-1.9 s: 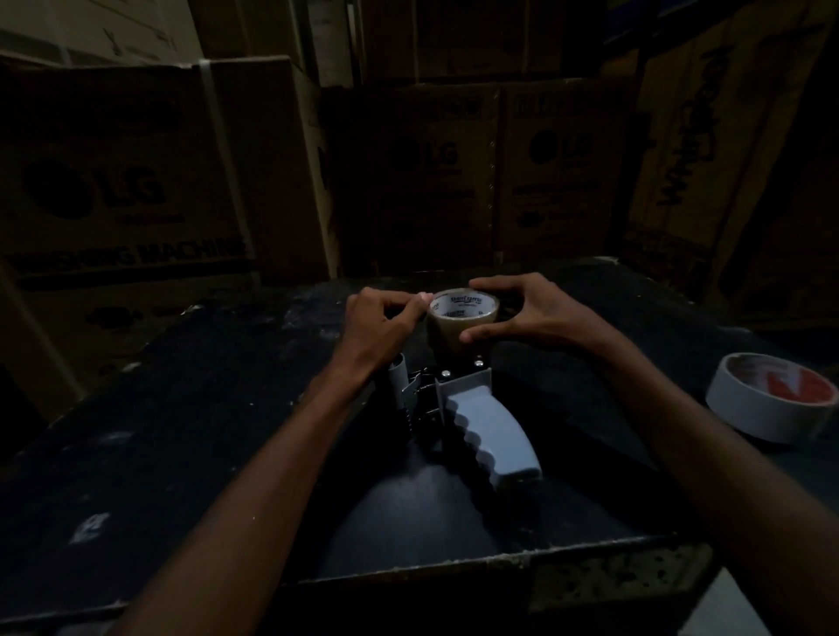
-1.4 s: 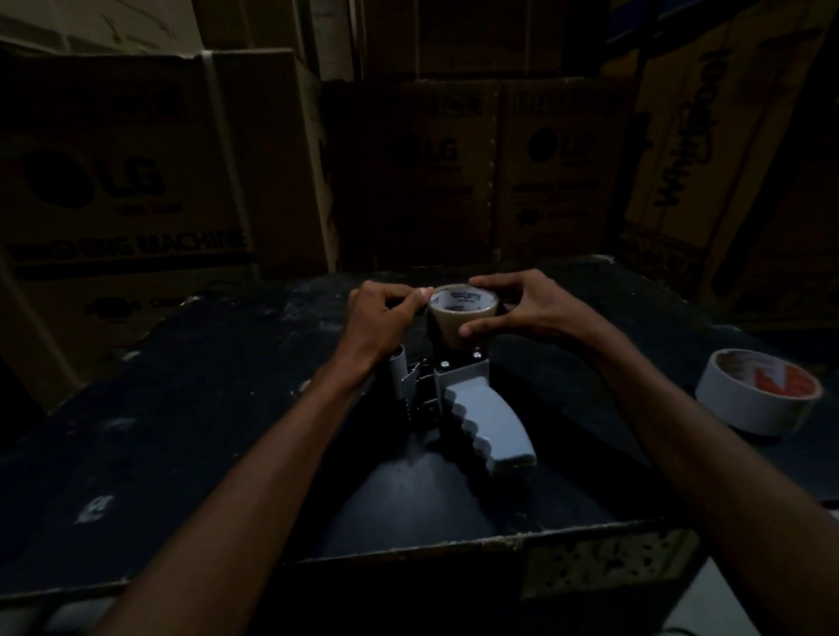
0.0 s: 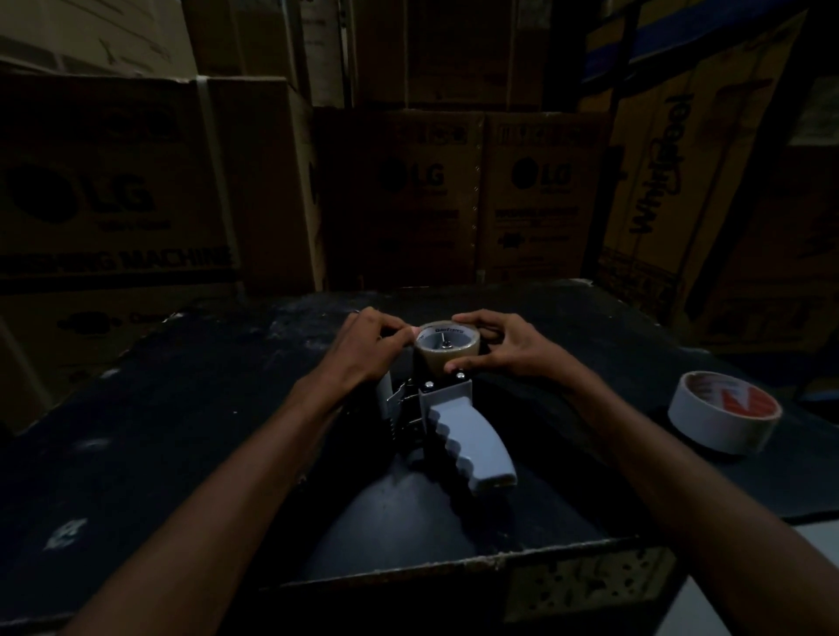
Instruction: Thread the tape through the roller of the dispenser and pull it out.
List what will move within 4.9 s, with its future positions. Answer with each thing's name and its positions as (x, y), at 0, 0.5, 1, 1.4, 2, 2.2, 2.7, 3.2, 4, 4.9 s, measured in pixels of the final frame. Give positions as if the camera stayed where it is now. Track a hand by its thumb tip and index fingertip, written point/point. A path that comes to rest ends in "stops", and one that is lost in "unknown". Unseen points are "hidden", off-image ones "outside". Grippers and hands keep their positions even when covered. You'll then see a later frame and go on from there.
tape dispenser with grey handle: (444, 404) (444, 404) (444, 404) (444, 404) (444, 404) (444, 404) (444, 404) (437, 380) (436, 369) (434, 366)
tan roll of clear packing tape: (447, 345) (446, 350) (447, 350) (448, 351) (446, 353) (448, 352) (449, 356) (430, 340) (425, 333) (421, 334)
left hand: (416, 324)/(419, 332) (418, 330)/(419, 340) (421, 332)/(421, 345) (420, 337)/(419, 349) (414, 382)/(406, 359) (434, 368)/(409, 361) (409, 360)/(407, 357) (405, 358)/(400, 354) (396, 352)/(389, 366) (391, 379)/(386, 379)
right hand: (455, 375)/(452, 325) (453, 373)/(455, 326) (461, 375)/(460, 330) (459, 376)/(459, 329) (467, 381)/(476, 318) (480, 364)/(495, 351) (413, 436)/(445, 411) (439, 399)/(451, 390) (435, 385)/(448, 385) (436, 386)/(447, 388)

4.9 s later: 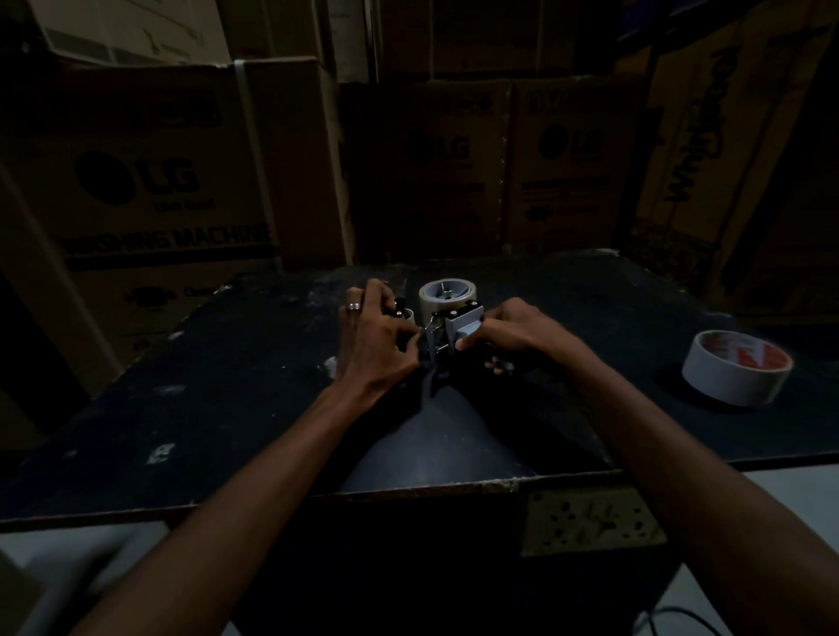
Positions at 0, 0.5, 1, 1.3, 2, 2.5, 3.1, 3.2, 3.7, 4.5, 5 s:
tape dispenser with grey handle: (459, 327) (460, 328) (460, 328) (464, 326) (482, 325) (468, 324) (466, 323) (466, 322) (457, 330) (480, 328) (489, 303)
tan roll of clear packing tape: (447, 296) (449, 295) (448, 296) (453, 294) (470, 291) (466, 288) (465, 287) (465, 287) (463, 286) (467, 290) (494, 263)
left hand: (420, 337)/(415, 337) (428, 340)/(422, 321) (424, 332)/(416, 336) (420, 336)/(408, 341) (386, 328)/(383, 326) (393, 315)/(399, 308) (388, 311)/(400, 312) (389, 313)/(401, 312) (389, 314)/(400, 312) (392, 331)/(394, 319) (402, 317)/(404, 308)
right hand: (460, 343)/(471, 346) (462, 344)/(471, 345) (458, 344)/(471, 347) (466, 341)/(479, 347) (487, 344)/(503, 330) (460, 333)/(452, 313) (455, 332)/(452, 314) (454, 329)/(452, 314) (451, 323)/(456, 314) (479, 327)/(478, 336) (494, 299)/(483, 308)

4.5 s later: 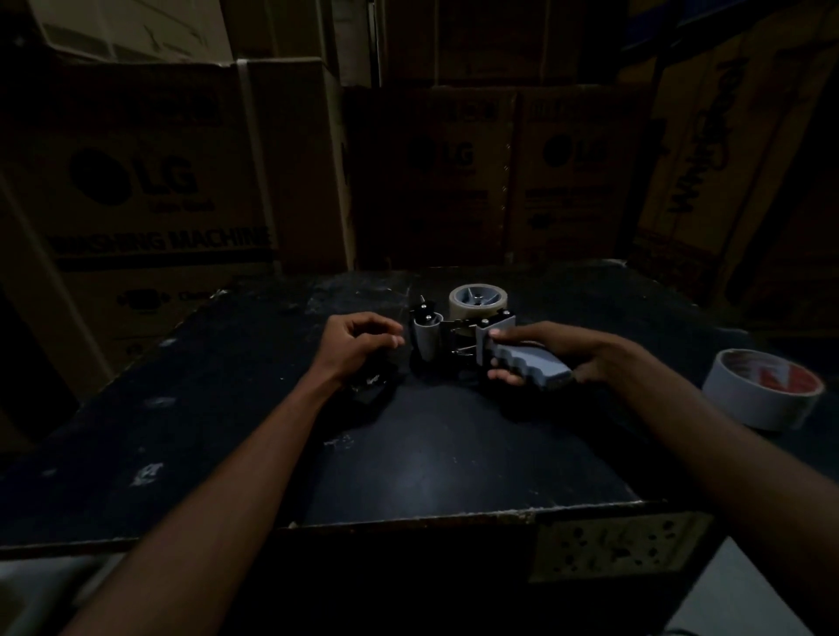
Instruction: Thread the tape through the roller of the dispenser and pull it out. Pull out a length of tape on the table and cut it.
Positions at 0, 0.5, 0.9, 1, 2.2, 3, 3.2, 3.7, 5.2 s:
tape dispenser with grey handle: (489, 341) (499, 315) (533, 271) (536, 278) (519, 337) (532, 354) (549, 377) (556, 384) (646, 518)
tan roll of clear packing tape: (477, 302) (506, 274) (544, 219) (540, 223) (511, 269) (523, 280) (537, 294) (544, 297) (630, 379)
left hand: (397, 343)/(399, 330) (407, 328)/(410, 319) (450, 302)/(456, 295) (454, 309)/(464, 303) (457, 335)/(450, 324) (451, 336)/(467, 324) (454, 336)/(470, 320) (464, 358)/(482, 348) (481, 378)/(497, 357)
right hand: (490, 342)/(486, 349) (506, 312)/(493, 321) (529, 282)/(525, 295) (528, 293)/(530, 308) (508, 364)/(522, 356) (525, 385)/(540, 390) (545, 409)/(559, 413) (539, 411)/(555, 417) (618, 563)/(641, 595)

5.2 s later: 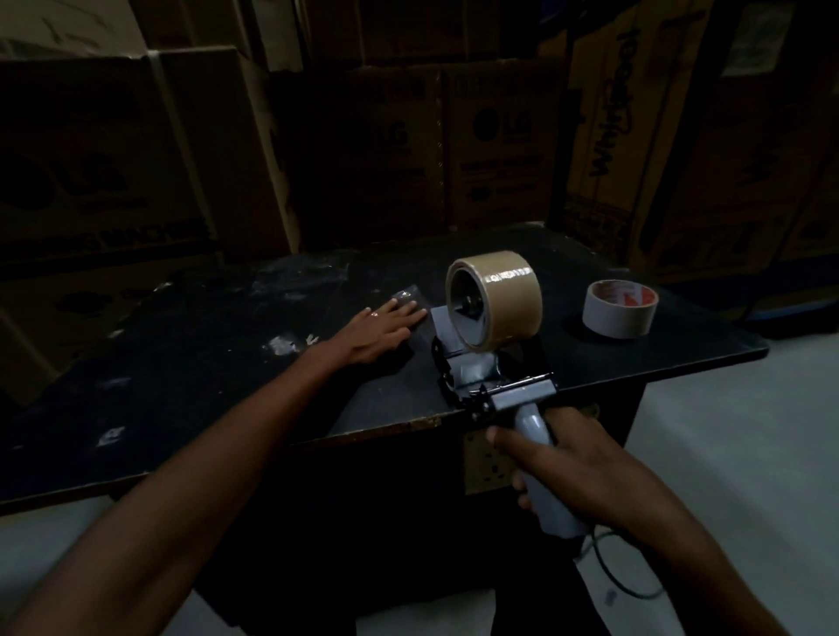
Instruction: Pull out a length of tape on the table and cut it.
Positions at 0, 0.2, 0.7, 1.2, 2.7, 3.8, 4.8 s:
tape dispenser with grey handle: (509, 400) (509, 416) (513, 414) (541, 469) (551, 503) (535, 512) (576, 567)
tan roll of clear packing tape: (493, 300) (499, 313) (498, 309) (520, 352) (529, 381) (493, 405) (567, 425)
left hand: (405, 328)/(420, 310) (413, 351)/(436, 335) (412, 350)/(434, 333) (415, 352)/(439, 334) stops
right hand: (488, 433)/(507, 454) (488, 453)/(489, 465) (496, 444)/(507, 467) (519, 497)/(550, 544) (533, 541)/(546, 549) (526, 563)/(544, 577) (565, 615)/(554, 624)

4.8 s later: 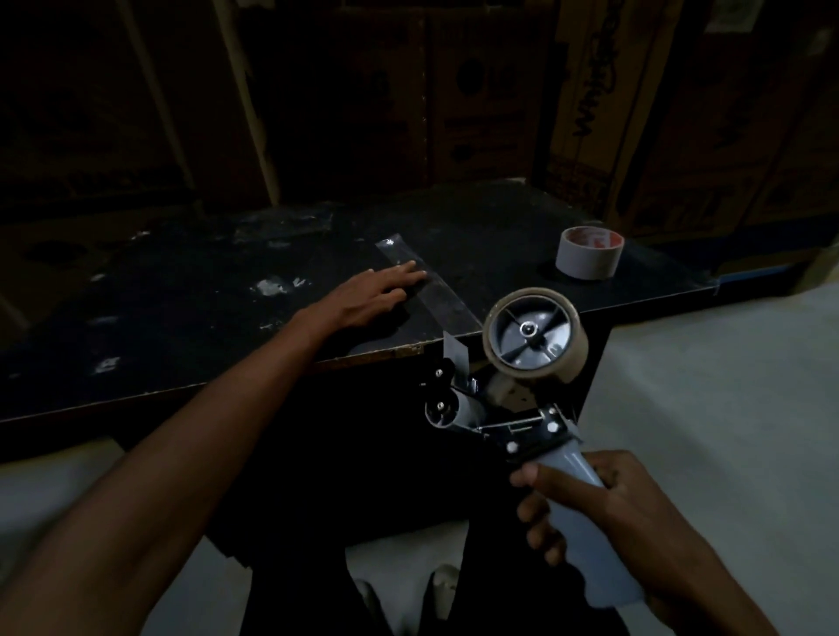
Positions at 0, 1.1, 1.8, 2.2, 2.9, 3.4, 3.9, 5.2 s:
tape dispenser with grey handle: (537, 449) (475, 245) (465, 228) (459, 221) (448, 215) (452, 215) (445, 217) (438, 211)
tan roll of clear packing tape: (535, 336) (493, 208) (477, 196) (475, 192) (461, 187) (465, 190) (458, 191) (447, 187)
left hand: (400, 291)/(424, 271) (407, 223)/(406, 207) (384, 216)/(380, 201) (400, 220)/(397, 201) (388, 215)/(378, 207) (379, 216)/(379, 206) (380, 221)/(378, 211) (372, 207)/(374, 204)
right hand: (526, 479)/(518, 497) (485, 241)/(461, 261) (472, 224)/(454, 245) (465, 219)/(446, 242) (448, 209)/(432, 225) (453, 211)/(440, 227) (446, 214)/(431, 229) (441, 205)/(425, 221)

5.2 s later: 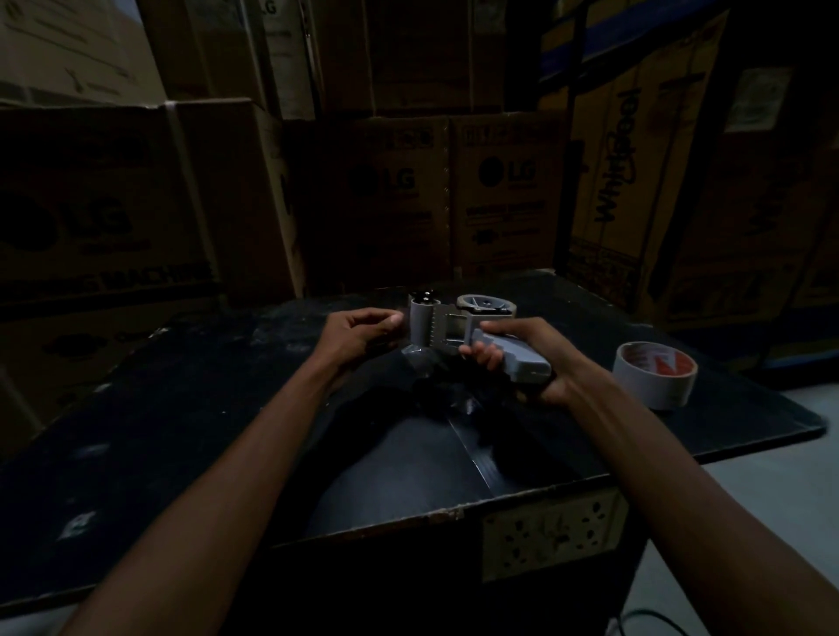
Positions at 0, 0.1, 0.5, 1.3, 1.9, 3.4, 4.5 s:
tape dispenser with grey handle: (476, 333) (473, 332) (473, 335) (483, 357) (493, 365) (481, 343) (445, 296)
tan roll of clear packing tape: (486, 308) (481, 308) (479, 307) (481, 331) (481, 331) (474, 316) (454, 269)
left hand: (400, 323)/(402, 318) (396, 322)/(400, 317) (393, 311)/(395, 305) (389, 323)/(392, 318) (374, 332)/(372, 325) (341, 339)/(350, 333) (337, 304)/(339, 298)
right hand: (480, 329)/(460, 342) (481, 330)/(462, 341) (489, 331)/(470, 338) (495, 355)/(476, 367) (503, 359)/(488, 371) (489, 337)/(474, 346) (439, 300)/(439, 306)

